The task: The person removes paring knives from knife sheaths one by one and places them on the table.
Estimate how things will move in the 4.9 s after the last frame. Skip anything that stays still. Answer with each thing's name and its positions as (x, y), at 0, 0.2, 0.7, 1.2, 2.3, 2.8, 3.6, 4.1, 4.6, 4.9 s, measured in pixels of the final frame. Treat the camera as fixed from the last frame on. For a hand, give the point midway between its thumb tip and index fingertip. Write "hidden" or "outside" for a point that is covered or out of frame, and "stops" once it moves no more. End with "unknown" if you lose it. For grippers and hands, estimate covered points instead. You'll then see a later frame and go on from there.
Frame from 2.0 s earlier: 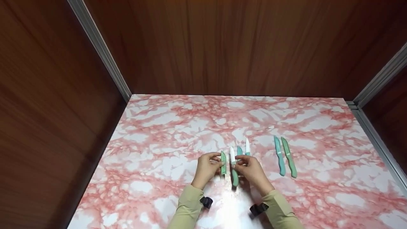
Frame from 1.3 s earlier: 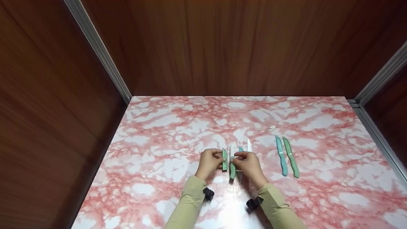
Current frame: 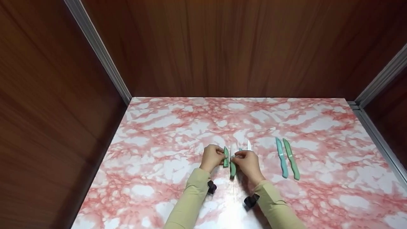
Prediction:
left hand: (229, 152) (229, 153) (227, 153) (227, 153) (227, 152) (227, 153) (227, 152) (228, 151) (233, 148) (236, 147)
right hand: (236, 154) (235, 155) (236, 155) (236, 156) (235, 157) (235, 155) (240, 149) (247, 149) (250, 150) (251, 150)

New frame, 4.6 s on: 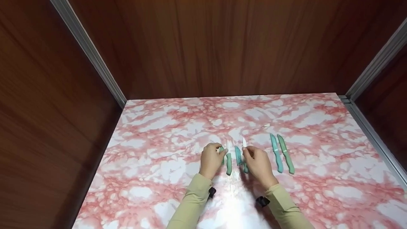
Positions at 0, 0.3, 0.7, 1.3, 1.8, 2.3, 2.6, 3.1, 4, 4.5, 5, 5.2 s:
left hand: (228, 146) (231, 145) (238, 142) (251, 146) (261, 146) unknown
right hand: (245, 147) (246, 146) (250, 148) (258, 156) (264, 160) (270, 163) (273, 164) (276, 167) (276, 165) (276, 163) stops

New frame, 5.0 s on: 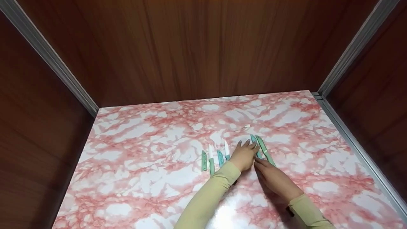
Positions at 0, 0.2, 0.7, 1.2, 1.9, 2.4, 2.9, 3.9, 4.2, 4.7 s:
teal-handled paring knife: (259, 155) (259, 155) (259, 155) (260, 155) (261, 156) (261, 156) (257, 156) (252, 161) (252, 164) (249, 169)
teal knife sheath: (254, 139) (254, 139) (254, 139) (254, 139) (253, 139) (252, 137) (248, 135) (248, 154) (248, 159) (242, 165)
left hand: (260, 149) (260, 149) (260, 149) (261, 149) (261, 149) (260, 148) (258, 148) (251, 155) (250, 158) (245, 165)

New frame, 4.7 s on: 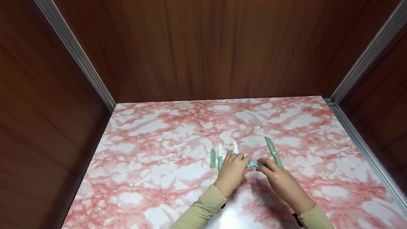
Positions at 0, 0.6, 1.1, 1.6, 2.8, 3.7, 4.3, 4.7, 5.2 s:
teal-handled paring knife: (258, 165) (250, 168) (248, 169) (246, 170) (245, 171) stops
teal knife sheath: (251, 164) (246, 167) (244, 170) (243, 171) (241, 171) (239, 172) (238, 172) stops
left hand: (253, 163) (251, 168) (251, 170) (250, 171) (247, 168) (243, 169) stops
right hand: (264, 170) (260, 168) (255, 169) (252, 168) (251, 169) (248, 169) stops

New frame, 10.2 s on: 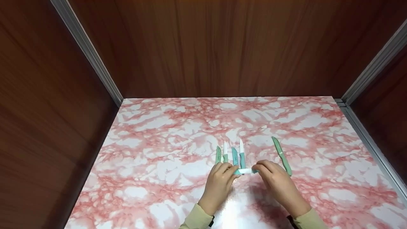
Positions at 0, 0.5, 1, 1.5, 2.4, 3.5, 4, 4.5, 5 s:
teal knife sheath: (237, 172) (237, 172) (235, 172) (234, 171) (232, 170) (226, 172) (226, 173) (224, 173) (222, 173)
left hand: (243, 169) (243, 169) (240, 168) (239, 168) (235, 166) (232, 168) stops
right hand: (259, 169) (259, 169) (262, 168) (264, 169) (263, 169) (255, 173) (254, 174) (252, 173) (247, 171)

